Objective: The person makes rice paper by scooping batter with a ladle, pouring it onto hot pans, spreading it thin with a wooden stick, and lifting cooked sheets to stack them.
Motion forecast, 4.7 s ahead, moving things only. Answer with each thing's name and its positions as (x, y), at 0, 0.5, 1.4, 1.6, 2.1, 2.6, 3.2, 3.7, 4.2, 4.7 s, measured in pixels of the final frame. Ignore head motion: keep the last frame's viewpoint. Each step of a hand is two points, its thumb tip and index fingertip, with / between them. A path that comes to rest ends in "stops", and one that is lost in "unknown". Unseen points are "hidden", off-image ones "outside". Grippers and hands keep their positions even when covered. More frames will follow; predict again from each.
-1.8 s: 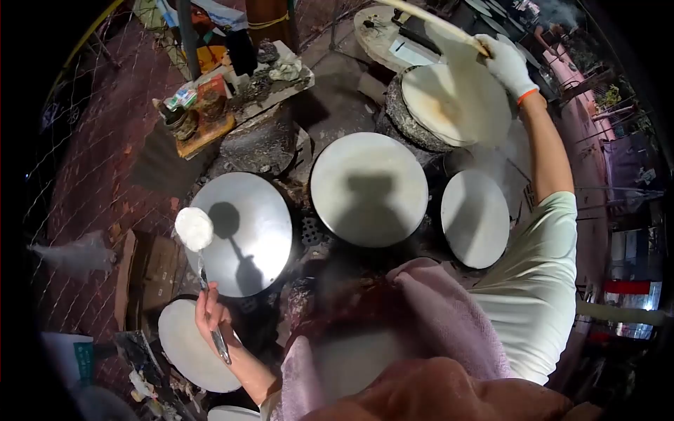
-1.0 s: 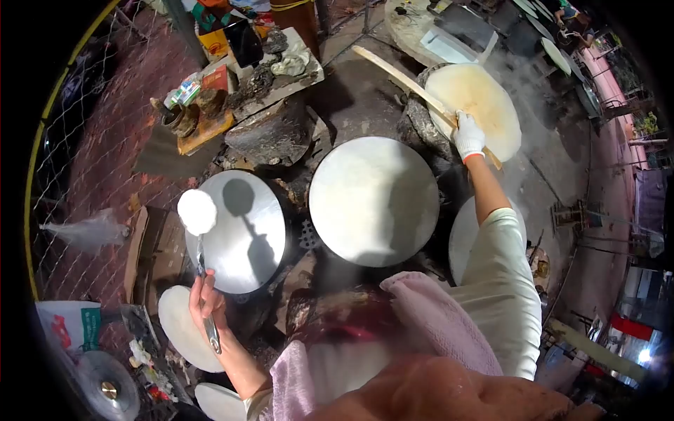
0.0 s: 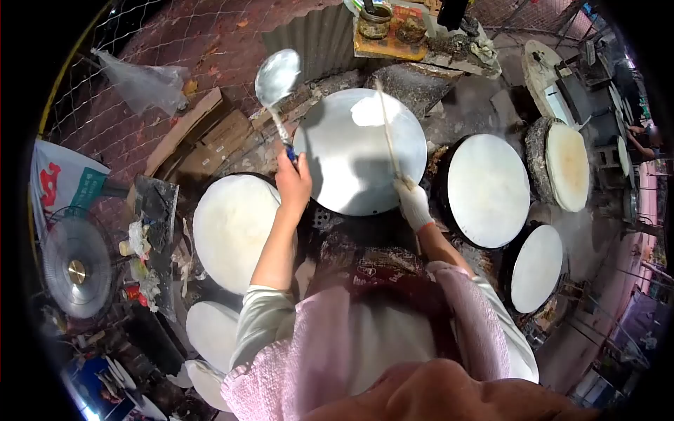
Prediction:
metal ladle with blue-trimmed handle: (279, 121) (283, 203) (290, 232) (293, 238) (293, 243) (299, 188) (337, 230) (276, 289) (286, 290) (306, 301)
long flat wooden stick: (391, 147) (372, 143) (375, 122) (359, 154) (367, 127) (365, 133) (382, 174) (383, 201) (389, 194) (404, 192)
left hand: (304, 156)/(294, 152) (298, 234)/(298, 235) (318, 258)/(319, 262) (318, 262)/(317, 265) (317, 264)/(314, 268) (310, 220)/(303, 223) (341, 266)/(334, 261) (294, 315)/(293, 313) (313, 315)/(313, 313) (342, 316)/(342, 315)
right hand: (400, 182)/(402, 176) (395, 180)/(399, 175) (414, 145)/(409, 142) (409, 158)/(404, 155) (413, 144)/(405, 140) (413, 140)/(405, 134) (396, 209)/(389, 212) (379, 216)/(375, 224) (398, 215)/(402, 215) (426, 207)/(427, 207)

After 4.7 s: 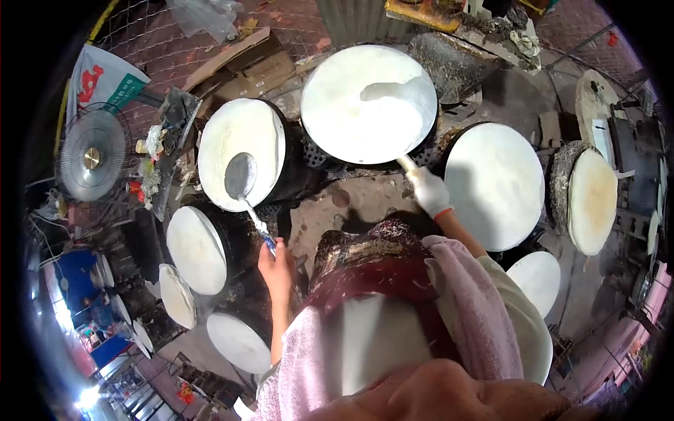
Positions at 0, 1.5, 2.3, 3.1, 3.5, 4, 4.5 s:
metal ladle with blue-trimmed handle: (252, 213) (287, 178) (335, 126) (285, 156) (213, 237) (217, 327) (276, 382)
long flat wooden stick: (395, 149) (418, 149) (377, 129) (403, 139) (323, 159) (245, 114) (137, 192)
round pale rice paper sheet: (240, 147) (240, 147) (240, 147) (240, 147) (240, 147) (235, 159) (210, 194)
left hand: (279, 240)/(281, 240) (309, 212)/(311, 213) (349, 137)/(346, 141) (283, 189)/(295, 187) (220, 261)/(225, 258) (233, 341)/(231, 335) (289, 388)/(284, 382)
right hand: (413, 171)/(416, 173) (426, 166)/(422, 168) (390, 177)/(393, 169) (412, 164)/(411, 158) (361, 187)/(363, 176) (246, 135)/(255, 132) (168, 200)/(158, 185)

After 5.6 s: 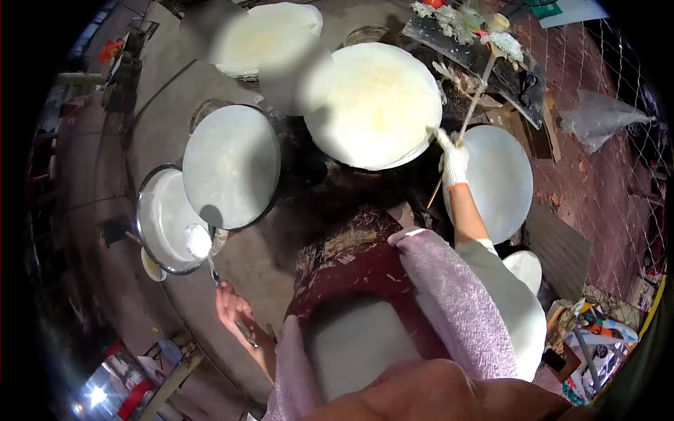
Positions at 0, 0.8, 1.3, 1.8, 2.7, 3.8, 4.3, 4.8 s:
metal ladle with blue-trimmed handle: (212, 268) (182, 273) (183, 277) (178, 285) (198, 218) (108, 286) (147, 252) (358, 103)
long flat wooden stick: (467, 121) outside (183, 39) (215, 75) (236, 248) (248, 263) (300, 216) (444, 161)
round pale rice paper sheet: (375, 105) (343, 61) outside (261, 34) (266, 37) stops
left hand: (219, 296)/(223, 285) (186, 283)/(188, 275) (192, 293)/(192, 284) (185, 299)/(189, 292) (199, 230)/(202, 235) (107, 285)/(111, 286) (145, 258)/(156, 266) (351, 112)/(358, 130)
right hand: (439, 129)/(444, 132) (324, 11)/outside (219, 19)/(205, 18) (238, 68)/(228, 57) (238, 274)/(246, 259) (263, 296)/(267, 280) (313, 270)/(326, 254) (431, 215)/(442, 206)

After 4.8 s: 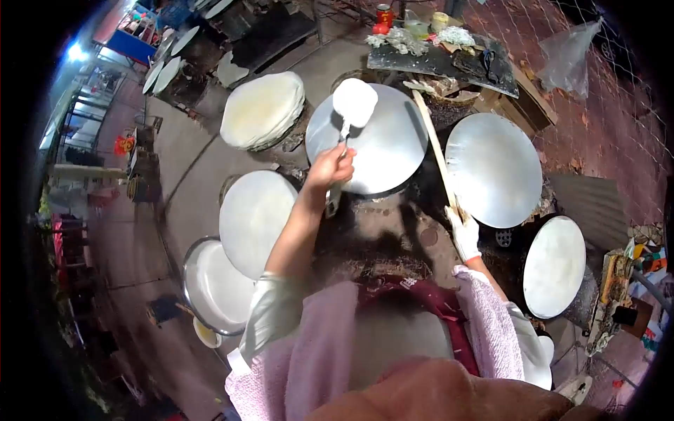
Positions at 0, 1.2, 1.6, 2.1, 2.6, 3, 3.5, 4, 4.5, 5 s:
metal ladle with blue-trimmed handle: (344, 135) (277, 168) (275, 196) (282, 205) (286, 207) (291, 167) (319, 188) (265, 177) (255, 232) (291, 223)
long flat wooden stick: (440, 160) (397, 118) (390, 115) (375, 125) (372, 130) (378, 129) (377, 148) (325, 172) (352, 180) (376, 180)
left hand: (342, 144)/(352, 156) (295, 196)/(296, 200) (293, 218)/(294, 221) (301, 227)/(301, 229) (304, 227)/(308, 233) (303, 186)/(299, 190) (317, 215)/(312, 212) (279, 216)/(279, 212) (269, 258)/(272, 256) (309, 253)/(311, 252)
right hand: (447, 212)/(455, 201) (416, 151)/(419, 151) (414, 137)/(415, 137) (406, 136)/(401, 136) (413, 126)/(406, 126) (418, 122)/(413, 122) (422, 144)/(415, 144) (335, 193)/(335, 197) (362, 199)/(368, 202) (404, 200)/(413, 200)

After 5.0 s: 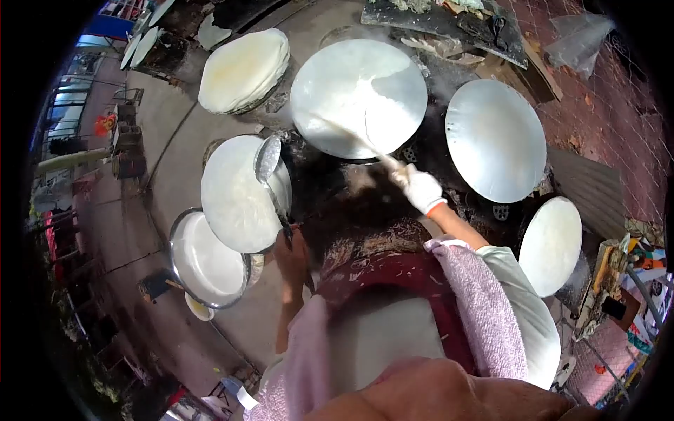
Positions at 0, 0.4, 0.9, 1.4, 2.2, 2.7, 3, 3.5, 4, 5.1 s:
metal ladle with blue-trimmed handle: (274, 197) (292, 185) (290, 195) (340, 96) (348, 124) (429, 75) (532, 132) (491, 70) (413, 87) (412, 130)
long flat wooden stick: (369, 145) (392, 146) (365, 75) (428, 113) (361, 145) (457, 138) (546, 165) (532, 154) (537, 159) (510, 144)
left hand: (295, 230)/(297, 228) (312, 222)/(315, 222) (311, 229)/(312, 229) (349, 124)/(348, 133) (352, 128)/(353, 134) (421, 102)/(423, 115) (527, 145)/(521, 153) (492, 110)/(486, 103) (408, 124)/(403, 129) (420, 165)/(418, 171)
right hand: (400, 168)/(409, 167) (417, 165)/(427, 153) (402, 110)/(412, 91) (439, 144)/(436, 141) (379, 174)/(375, 174) (455, 193)/(456, 182) (529, 210)/(538, 204) (522, 188)/(518, 187) (527, 191)/(526, 189) (538, 180)/(532, 173)

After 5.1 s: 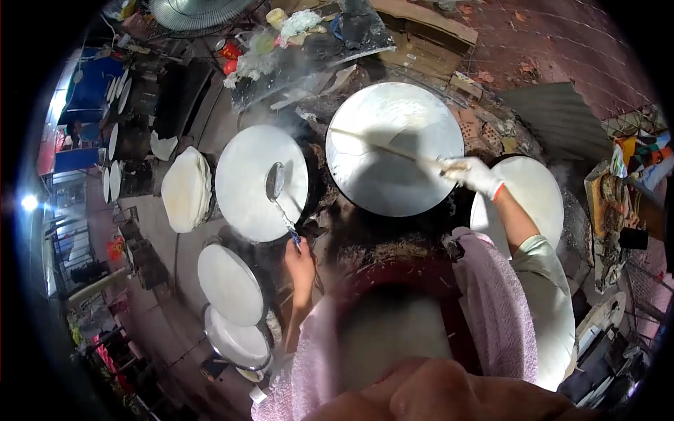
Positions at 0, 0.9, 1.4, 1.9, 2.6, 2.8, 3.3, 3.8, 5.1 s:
metal ladle with blue-trimmed handle: (283, 214) (314, 170) (356, 226) (264, 226) (288, 248) (305, 255) (327, 249) (313, 254) (387, 149)
long flat wooden stick: (398, 153) (418, 129) (432, 201) (349, 191) (409, 199) (419, 187) (439, 151) (396, 140) (417, 213)
left hand: (302, 238)/(305, 243) (318, 201)/(311, 204) (347, 260)/(340, 256) (276, 256)/(277, 259) (307, 275)/(309, 278) (323, 279)/(325, 284) (342, 279)/(344, 284) (332, 284)/(333, 286) (385, 168)/(381, 176)
right hand: (447, 172)/(441, 166) (460, 158)/(453, 146) (463, 221)/(457, 213) (349, 213)/(354, 211) (412, 228)/(418, 229) (434, 226)/(440, 227) (454, 190)/(467, 179) (427, 155)/(427, 134) (418, 240)/(419, 231)

